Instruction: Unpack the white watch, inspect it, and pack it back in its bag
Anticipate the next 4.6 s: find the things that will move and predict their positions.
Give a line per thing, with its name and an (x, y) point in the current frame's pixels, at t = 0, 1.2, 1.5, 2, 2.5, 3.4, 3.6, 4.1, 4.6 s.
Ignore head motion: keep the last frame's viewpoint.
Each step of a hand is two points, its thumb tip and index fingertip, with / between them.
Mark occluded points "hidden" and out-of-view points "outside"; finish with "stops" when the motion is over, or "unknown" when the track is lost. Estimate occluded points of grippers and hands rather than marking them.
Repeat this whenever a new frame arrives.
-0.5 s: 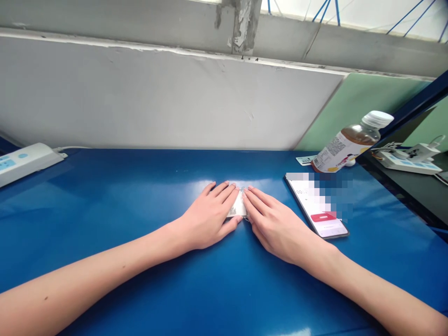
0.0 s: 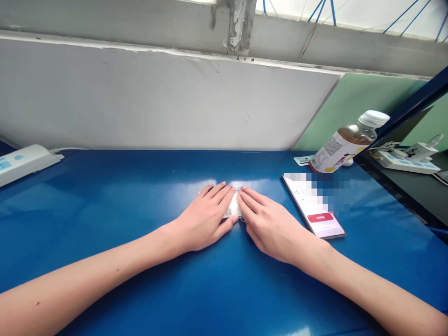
white watch in clear plastic bag: (234, 204) (240, 217) (242, 206) (251, 207) (249, 218) (244, 210) stops
left hand: (237, 218)/(236, 192) (242, 241)/(249, 202) (237, 222)/(243, 193) (236, 223)/(237, 178) (237, 221)/(236, 192) (240, 233)/(231, 190) (239, 234)/(231, 191) (239, 234)/(232, 190) (238, 232)/(234, 190)
right hand: (247, 220)/(235, 198) (257, 214)/(240, 203) (263, 206)/(253, 205) (264, 187)/(257, 188) (252, 232)/(241, 195) (254, 235)/(250, 186) (254, 237)/(249, 187) unknown

